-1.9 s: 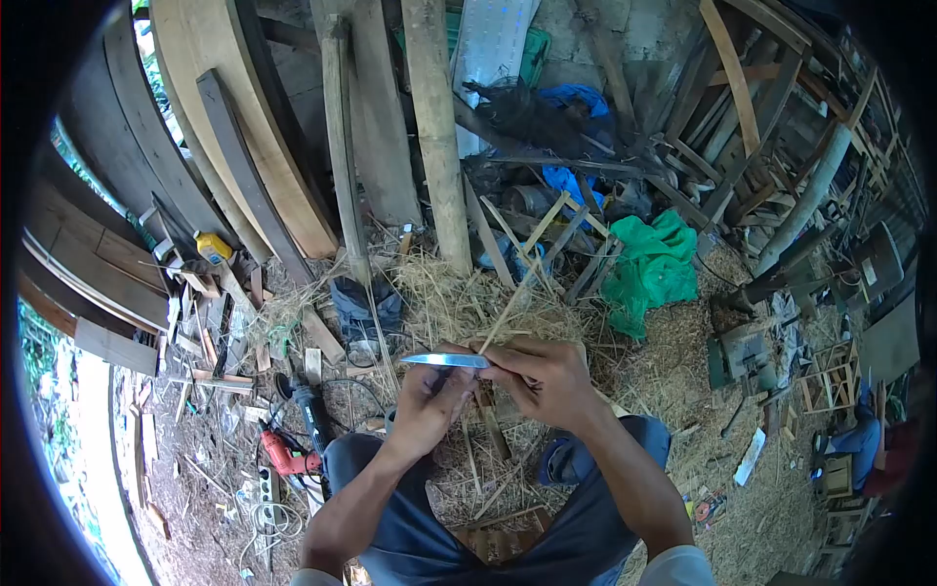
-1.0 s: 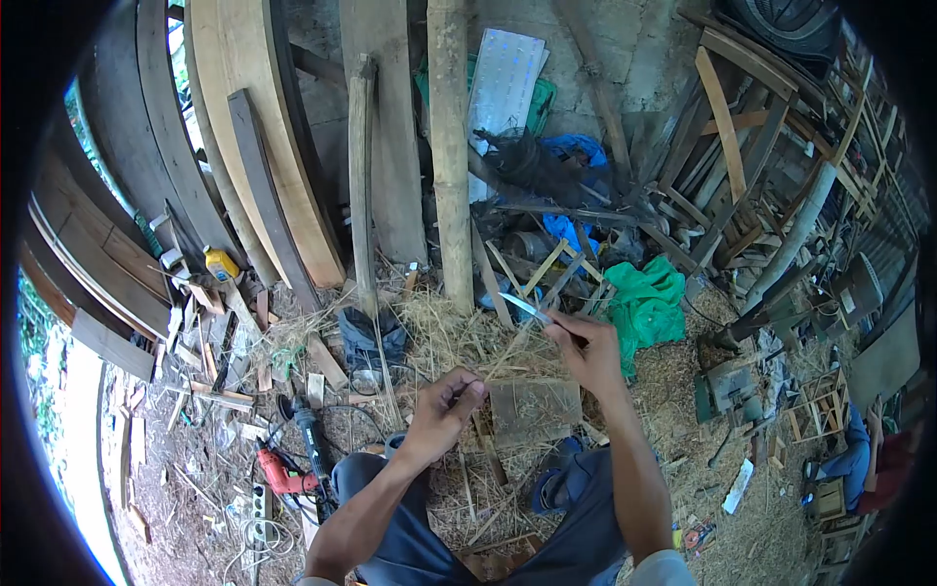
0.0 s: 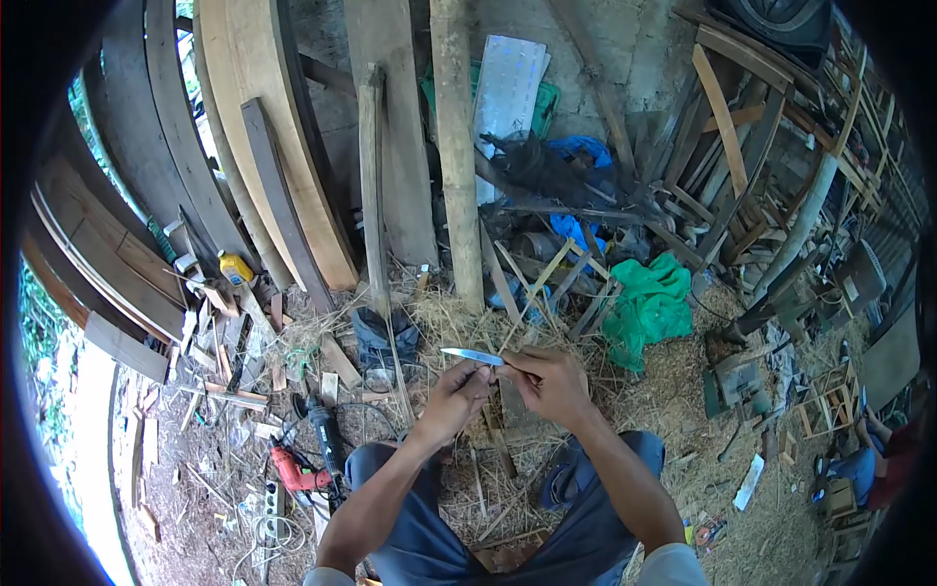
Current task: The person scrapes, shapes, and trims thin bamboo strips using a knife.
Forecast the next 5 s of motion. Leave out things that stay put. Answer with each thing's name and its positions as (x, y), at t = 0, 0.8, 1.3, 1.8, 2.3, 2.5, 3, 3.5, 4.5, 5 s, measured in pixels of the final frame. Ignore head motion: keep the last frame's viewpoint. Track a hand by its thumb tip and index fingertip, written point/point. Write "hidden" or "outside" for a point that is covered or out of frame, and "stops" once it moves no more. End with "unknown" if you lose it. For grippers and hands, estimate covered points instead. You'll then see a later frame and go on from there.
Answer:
knife with dark handle: (496, 360) (504, 352) (497, 358) (588, 290) (510, 350) (542, 317) (503, 363) (540, 321) (529, 347) (565, 350)
thin bamboo strip: (507, 340) (512, 335) (505, 336) (506, 338) (513, 335) (518, 339) (514, 336) (505, 343) (528, 353) (517, 387)
left hand: (488, 371)/(493, 381) (489, 364)/(495, 377) (483, 367)/(482, 368) (481, 375)/(482, 381) (489, 372)/(490, 373) (490, 379)/(490, 377) (487, 373)/(487, 372) (481, 375)/(480, 374) (509, 398)/(512, 385) (499, 424)/(511, 424)
right hand: (518, 366)/(512, 357) (521, 358)/(515, 348) (515, 362)/(510, 351) (581, 305)/(579, 299) (519, 359)/(517, 344) (551, 329)/(551, 319) (515, 368)/(513, 351) (539, 333)/(539, 317) (538, 356)/(539, 328) (554, 365)/(538, 362)

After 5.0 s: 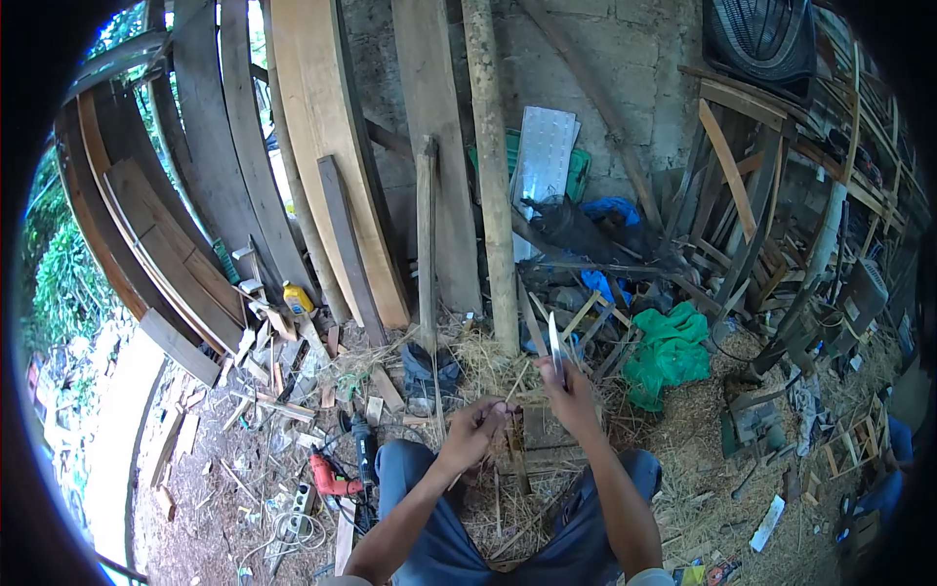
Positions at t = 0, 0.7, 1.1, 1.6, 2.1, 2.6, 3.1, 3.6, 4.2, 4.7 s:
knife with dark handle: (558, 359) (518, 386) (476, 419) (518, 375) (522, 393) (515, 399) (532, 408) (511, 411) (497, 427) (519, 412)
thin bamboo strip: (518, 381) (488, 402) (485, 404) (469, 408) (481, 413) (496, 408) (519, 405) (508, 407) stops
left hand: (503, 407)/(512, 409) (467, 435)/(479, 437) (463, 442)/(470, 440) (448, 444)/(454, 443) (459, 446)/(464, 449) (480, 439)/(486, 447) (495, 436)/(499, 444) (484, 441)/(489, 448) (479, 444)/(482, 439) (483, 442)/(488, 448)
right hand: (547, 368)/(539, 369) (515, 407)/(514, 394) (484, 425)/(477, 411) (519, 390)/(522, 376) (522, 400)/(522, 391) (521, 407)/(521, 401) (537, 410)/(538, 407) (517, 408)/(514, 407) (504, 427)/(495, 427) (525, 413)/(516, 417)

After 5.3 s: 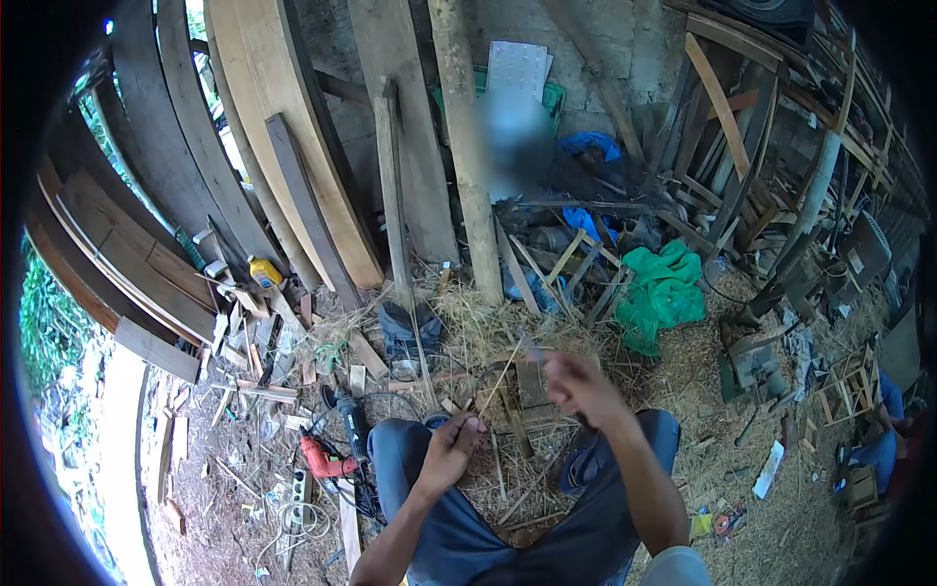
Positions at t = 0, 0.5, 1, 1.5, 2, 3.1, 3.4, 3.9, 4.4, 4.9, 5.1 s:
knife with dark handle: (545, 368) (500, 408) (584, 327) (511, 397) (529, 374) (573, 334) (493, 395) (516, 372) (535, 346) (542, 366) (562, 358)
thin bamboo strip: (499, 381) (510, 389) (508, 403) (514, 390) (511, 391) (500, 394) (508, 377) (509, 381) (459, 365) (459, 353) (478, 362)
left hand: (475, 422)/(483, 431) (486, 426)/(491, 437) (480, 437)/(485, 449) (488, 429)/(491, 437) (483, 428)/(484, 425) (478, 433)/(483, 443) (484, 422)/(484, 423) (485, 420)/(489, 426) (461, 383)/(470, 388) (441, 348)/(447, 347) (420, 355)/(427, 357)
right hand: (550, 364)/(533, 359) (509, 403)/(500, 398) (573, 343)/(566, 342) (516, 402)/(505, 405) (535, 377)/(522, 377) (575, 335)/(563, 338) (503, 397)/(489, 398) (521, 374)/(515, 382) (538, 350)/(532, 358) (524, 375)/(524, 378) (542, 364)/(541, 367)

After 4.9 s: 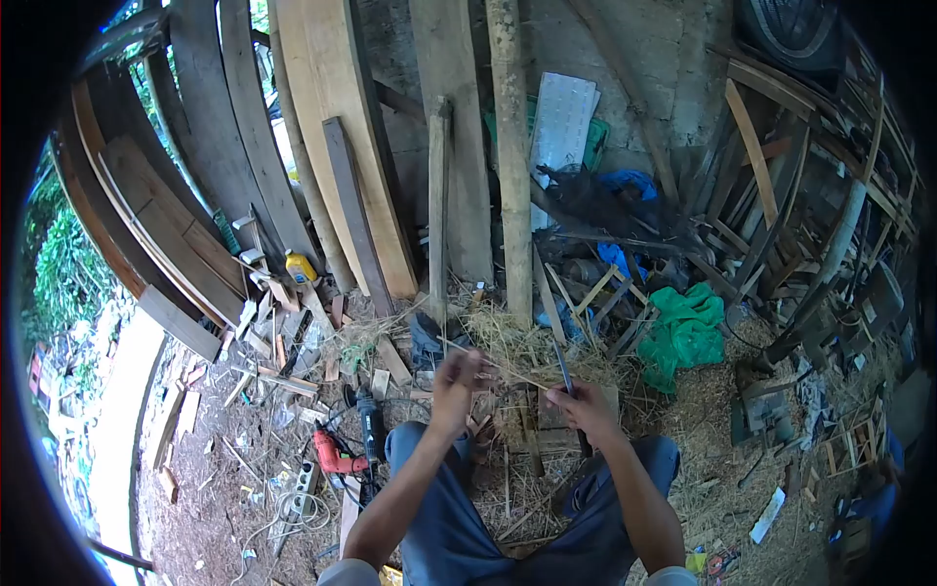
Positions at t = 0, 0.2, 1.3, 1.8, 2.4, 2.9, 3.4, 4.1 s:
knife with dark handle: (568, 385) (588, 379) (543, 394) (549, 384) (568, 381) (521, 403) (568, 367) (535, 394)
thin bamboo strip: (495, 365) (511, 374) (548, 383) (520, 381) (551, 397) (543, 377) (546, 389) (549, 381)
left hand: (479, 358)/(484, 358) (459, 362)/(465, 364) (517, 426)/(523, 429) (501, 421)/(507, 424) (519, 435)/(524, 440) (517, 422)/(518, 420) (510, 429)/(513, 429) (520, 424)/(521, 423)
right hand: (552, 391)/(550, 395) (569, 383)/(567, 386) (547, 391)/(543, 406) (551, 389)/(544, 392) (567, 382)/(561, 389) (528, 402)/(517, 403) (573, 361)/(563, 373) (539, 395)/(533, 404)

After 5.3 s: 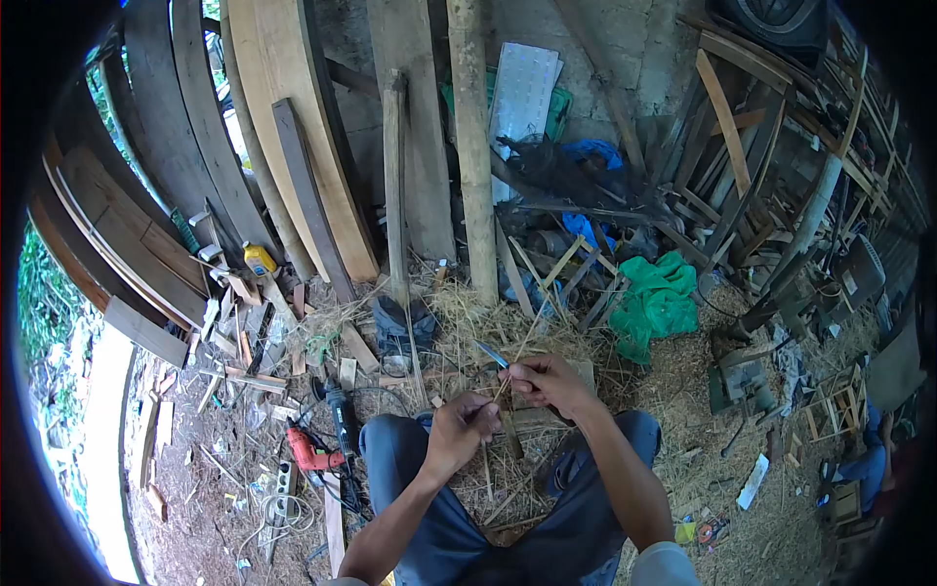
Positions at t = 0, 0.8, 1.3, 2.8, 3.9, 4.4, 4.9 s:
knife with dark handle: (511, 369) (545, 341) (510, 362) (518, 357) (526, 345) (544, 327) (528, 342)
thin bamboo strip: (517, 357) (489, 343) (518, 352) stops
left hand: (491, 408)/(495, 410) (486, 377)/(485, 376) (496, 389)/(495, 387) (495, 385)/(492, 379) (494, 384)/(491, 381) (498, 378)/(495, 373) (505, 380)/(501, 375)
right hand: (514, 369)/(503, 377) (548, 347)/(543, 341) (515, 365)/(508, 368) (525, 358)/(517, 364) (530, 347)/(526, 356) (545, 330)/(539, 333) (532, 344)/(528, 354)

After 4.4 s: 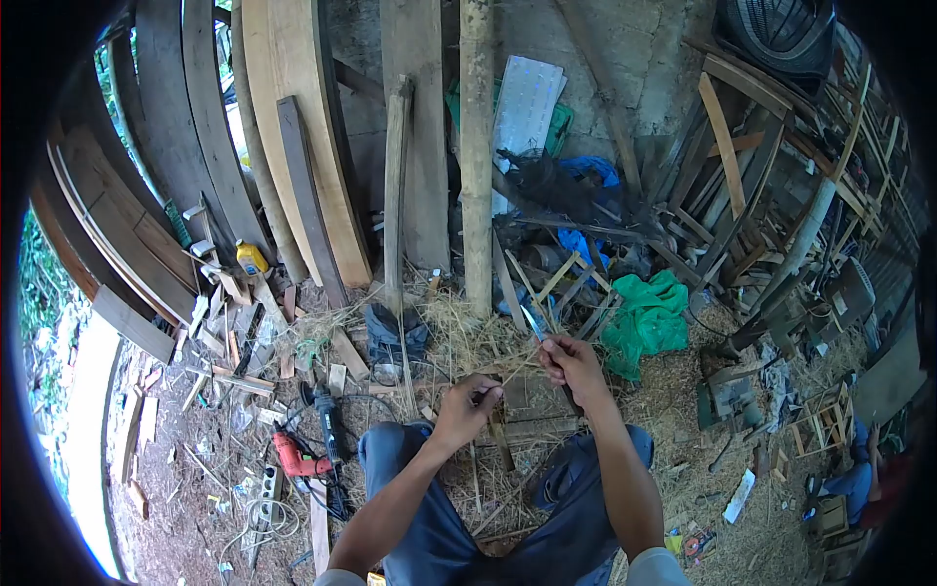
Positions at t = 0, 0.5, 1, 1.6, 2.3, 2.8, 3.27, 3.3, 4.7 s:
knife with dark handle: (545, 341) (530, 356) (595, 323) (553, 355) (522, 391) (522, 399) stops
thin bamboo strip: (524, 363) (527, 365) (489, 388) (497, 310) (512, 358) (519, 359) (514, 358) (514, 357) (515, 365)
left hand: (498, 391)/(495, 386) (506, 393)/(503, 388) (486, 380)/(493, 381) (507, 319)/(501, 315) (514, 355)/(513, 350) (519, 360)/(517, 357) (512, 361)/(511, 358) stops
right hand: (547, 345)/(540, 348) (534, 358)/(530, 368) (602, 327)/(590, 329) (545, 365)/(547, 363) (521, 397)/(527, 396) (523, 403)/(526, 404) stops

